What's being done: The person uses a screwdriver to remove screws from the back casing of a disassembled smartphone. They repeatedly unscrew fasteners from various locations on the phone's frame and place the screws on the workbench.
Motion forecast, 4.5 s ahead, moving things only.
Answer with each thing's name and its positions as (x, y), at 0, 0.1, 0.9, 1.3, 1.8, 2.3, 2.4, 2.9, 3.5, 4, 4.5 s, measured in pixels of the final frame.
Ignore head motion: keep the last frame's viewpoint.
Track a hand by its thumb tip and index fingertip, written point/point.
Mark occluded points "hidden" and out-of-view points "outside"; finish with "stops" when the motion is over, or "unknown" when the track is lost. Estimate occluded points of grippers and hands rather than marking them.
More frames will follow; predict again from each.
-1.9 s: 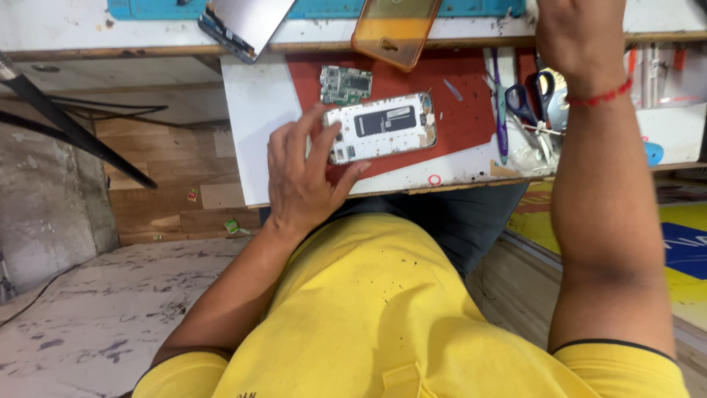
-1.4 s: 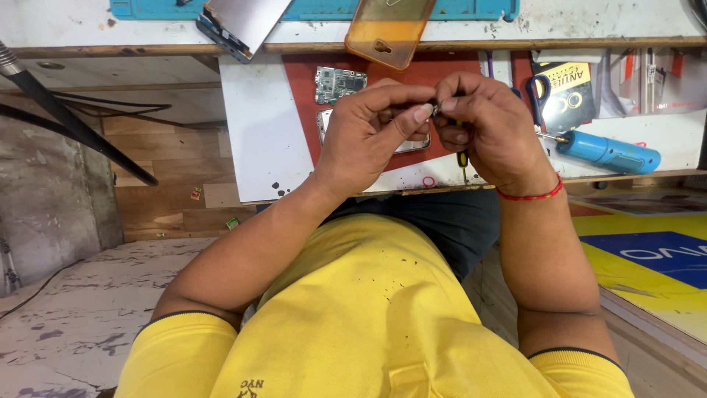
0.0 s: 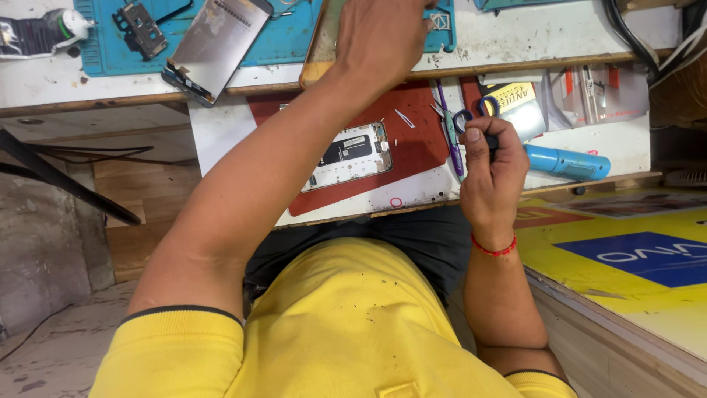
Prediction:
yellow and black screwdriver: (486, 142) (487, 151) (435, 165) (407, 172) (375, 179) hidden hidden hidden hidden (421, 119) (442, 123)
left hand: (434, 23)/(428, 12) (439, 79)/(430, 74) (363, 149)/(376, 146) (360, 155)/(374, 158) (335, 185)/(342, 180) (313, 179)/(303, 159) (313, 179)/(304, 159) (314, 177)/(304, 158) (314, 177)/(303, 157) (321, 187)/(299, 147) (319, 182)/(299, 153)
right hand: (473, 129)/(471, 127) (464, 132)/(464, 132) (382, 169)/(372, 147) (376, 161)/(376, 151) (354, 170)/(358, 171) (316, 134)/(317, 131) (315, 131)/(316, 129) (311, 130)/(305, 126) (313, 130)/(308, 123) (425, 107)/(449, 90) (428, 120)/(462, 115)

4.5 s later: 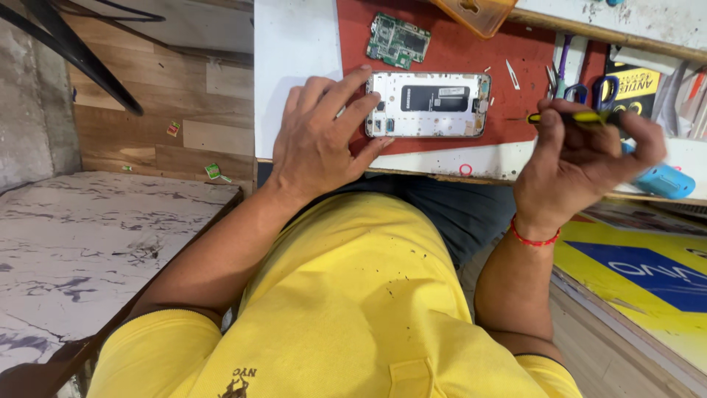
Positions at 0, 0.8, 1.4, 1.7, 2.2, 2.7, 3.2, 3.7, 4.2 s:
yellow and black screwdriver: (577, 118) (470, 63) (466, 62) (460, 63) (410, 59) (400, 68) (444, 82) (490, 97) (538, 113)
left hand: (385, 143)/(374, 99) (385, 144)/(375, 98) (386, 145)/(376, 99) (385, 144)/(375, 97) (385, 144)/(374, 97) (380, 144)/(371, 101) (383, 145)/(367, 88) (381, 140)/(365, 82) (379, 147)/(368, 93)
right hand: (551, 106)/(619, 119) (450, 61)/(515, 54) (445, 61)/(509, 53) (434, 64)/(494, 57) (382, 59)/(419, 45) (399, 63)/(406, 42) (409, 66)/(419, 44) (400, 61)/(396, 25) (603, 31)/(616, 20)

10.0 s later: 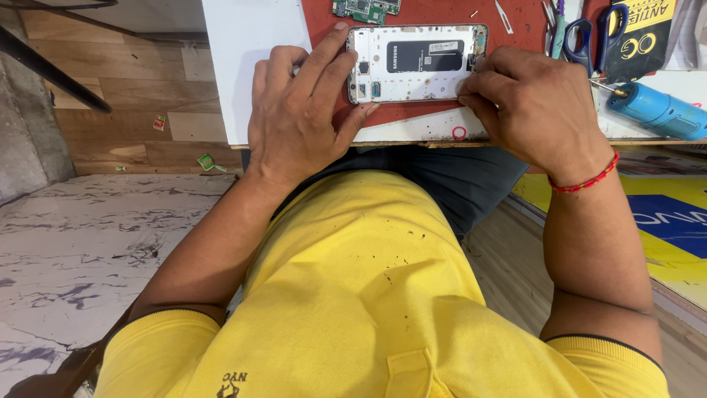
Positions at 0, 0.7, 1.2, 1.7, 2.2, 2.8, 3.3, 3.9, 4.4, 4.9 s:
yellow and black screwdriver: hidden hidden (576, 96) (565, 72) (556, 98) (548, 94) (548, 97) (527, 100) (514, 94) (523, 86)
right hand: (470, 95)/(472, 94) (529, 88)/(533, 80) (546, 82)/(610, 71) (535, 69)/(603, 72) (534, 89)/(619, 98) (525, 86)/(613, 90) (521, 89)/(607, 94) (486, 110)/(573, 112) (495, 103)/(503, 86) (510, 100)/(529, 83)

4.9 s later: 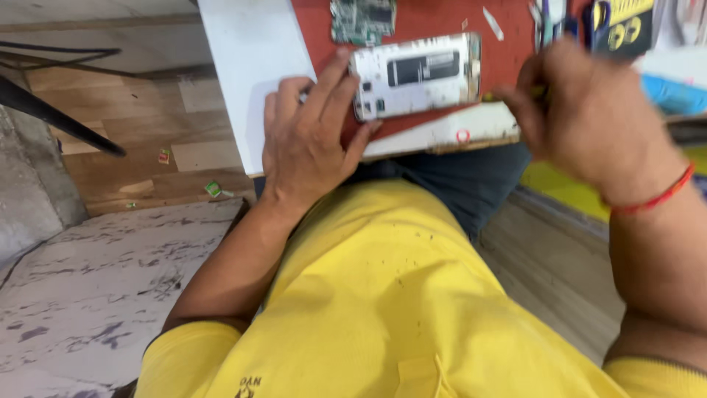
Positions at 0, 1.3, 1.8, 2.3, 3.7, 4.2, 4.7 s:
yellow and black screwdriver: (519, 94) hidden hidden hidden (561, 59) (513, 101) (502, 104)

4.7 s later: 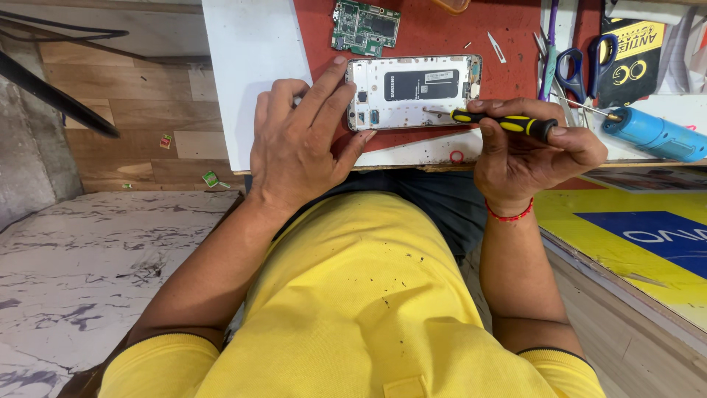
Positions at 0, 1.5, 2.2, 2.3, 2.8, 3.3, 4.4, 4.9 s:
yellow and black screwdriver: (497, 121) (504, 112) (505, 120) (500, 122) (453, 140) (442, 114) hidden hidden
left hand: (368, 135)/(350, 83) (417, 127)/(410, 123) (407, 128)/(410, 115) (409, 129)/(408, 115) (402, 125)/(400, 113) (359, 115)/(348, 102) (355, 116)/(348, 108) (354, 110)/(345, 108)
right hand: (487, 120)/(546, 132) (500, 106)/(569, 111) (502, 115)/(568, 124) (495, 119)/(559, 131) (430, 136)/(478, 151) (445, 123)/(449, 104) unknown

